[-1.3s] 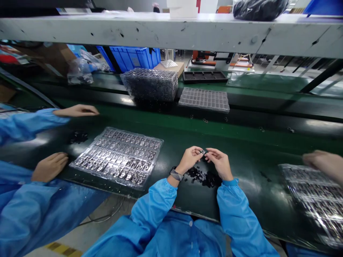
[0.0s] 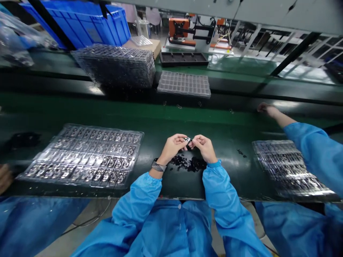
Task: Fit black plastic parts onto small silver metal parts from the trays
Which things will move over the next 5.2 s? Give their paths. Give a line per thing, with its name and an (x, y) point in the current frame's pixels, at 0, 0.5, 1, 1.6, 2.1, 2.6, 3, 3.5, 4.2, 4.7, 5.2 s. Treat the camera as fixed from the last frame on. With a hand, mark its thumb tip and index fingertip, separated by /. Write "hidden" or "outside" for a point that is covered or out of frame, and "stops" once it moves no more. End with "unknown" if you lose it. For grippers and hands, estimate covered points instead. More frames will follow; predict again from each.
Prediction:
small silver metal part: (188, 140) (187, 139) (189, 141) (188, 142) (188, 142) (188, 143) (189, 143) (190, 143) (191, 139) (116, 153) (115, 154)
left hand: (188, 143)/(186, 138) (188, 142)/(186, 137) (190, 144)/(188, 139) (190, 144)/(188, 140) (189, 144)/(188, 141) (190, 145)/(188, 142) (189, 144)/(188, 142) (189, 143)/(190, 142) (192, 144)/(189, 137) (122, 159)/(121, 150) (118, 152)/(113, 154)

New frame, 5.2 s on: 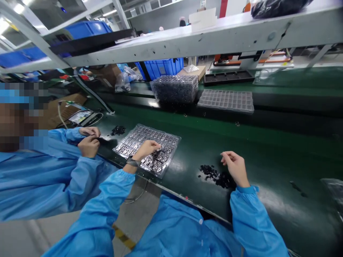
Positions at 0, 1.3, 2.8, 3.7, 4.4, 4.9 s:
small silver metal part: hidden hidden (218, 151) (221, 156) (218, 156) (141, 147)
left hand: (162, 147)/(158, 149) (174, 106)/(172, 108) (219, 153)/(217, 151) (220, 158)/(222, 156) (217, 158)/(220, 155) (147, 147)/(142, 149)
right hand: (222, 152)/(221, 156) (219, 175)/(218, 174) (223, 154)/(225, 155) (221, 158)/(224, 156) (227, 151)/(227, 152) (223, 153)/(223, 157)

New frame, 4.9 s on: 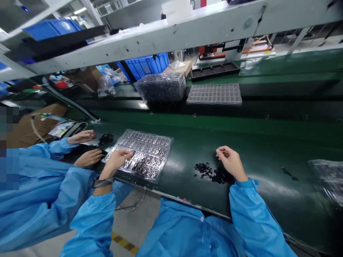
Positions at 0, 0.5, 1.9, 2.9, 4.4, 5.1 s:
small silver metal part: hidden hidden hidden (204, 141) (207, 144) (214, 150)
right hand: (216, 150)/(217, 153) (215, 150)/(217, 153) (225, 162)/(223, 161) (216, 161)/(213, 159) (217, 156)/(217, 158) (218, 150)/(221, 153)

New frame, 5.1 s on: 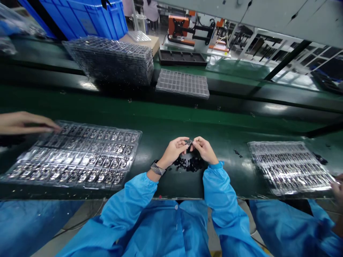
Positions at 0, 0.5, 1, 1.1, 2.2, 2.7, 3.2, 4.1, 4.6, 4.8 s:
small silver metal part: (189, 142) (189, 142) (190, 144) (190, 144) (189, 144) (184, 150) (155, 150) (117, 150) hidden hidden
left hand: (190, 146)/(189, 140) (190, 147)/(189, 141) (190, 147)/(190, 143) (190, 147)/(190, 142) (191, 148)/(191, 142) (183, 155)/(183, 146) unknown
right hand: (193, 142)/(194, 145) (192, 142)/(194, 145) (192, 141)/(194, 145) (192, 141)/(194, 145) (191, 141)/(192, 146) (198, 137)/(196, 145) (196, 152)/(197, 154) (194, 149)/(196, 153) (196, 155)/(194, 154) (196, 155)/(195, 156)

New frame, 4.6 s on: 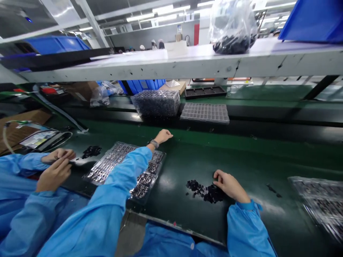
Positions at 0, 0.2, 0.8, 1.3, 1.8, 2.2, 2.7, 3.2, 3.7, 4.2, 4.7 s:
small silver metal part: hidden hidden (195, 132) (205, 166) (205, 167) (206, 168) (206, 168) (206, 169) (208, 171) (209, 173) (209, 170)
left hand: (175, 136)/(171, 137) (189, 127)/(186, 127) (194, 134)/(193, 132) (206, 170)/(206, 164) (206, 171)/(206, 166) (207, 172)/(207, 167) (207, 172)/(207, 167) (208, 173)/(208, 168) (208, 174)/(209, 168) (210, 177)/(211, 172) (210, 176)/(210, 169)
right hand: (216, 183)/(215, 181) (217, 183)/(215, 184) (213, 170)/(213, 169) (211, 170)/(212, 170) (212, 170)/(213, 170) (213, 169)/(215, 169) (211, 172)/(213, 171) (211, 172)/(213, 171) (211, 171)/(213, 172) (210, 172)/(211, 170) (214, 165)/(211, 167)

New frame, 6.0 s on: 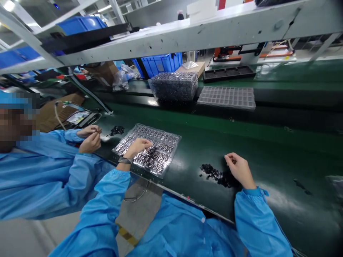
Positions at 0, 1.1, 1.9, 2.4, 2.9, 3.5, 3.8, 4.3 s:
small silver metal part: (151, 146) (160, 139) hidden hidden hidden hidden hidden hidden
small silver metal part: hidden hidden hidden hidden hidden (215, 143) (219, 146) (221, 148)
left hand: (155, 145)/(152, 147) (161, 139)/(158, 140) (185, 113)/(184, 112) unknown
right hand: (225, 155)/(226, 161) (226, 156)/(227, 161) (226, 177)/(228, 177) (224, 165)/(225, 163) (228, 156)/(227, 155) (226, 148)/(228, 148) (225, 152)/(225, 150) (226, 151)/(225, 150)

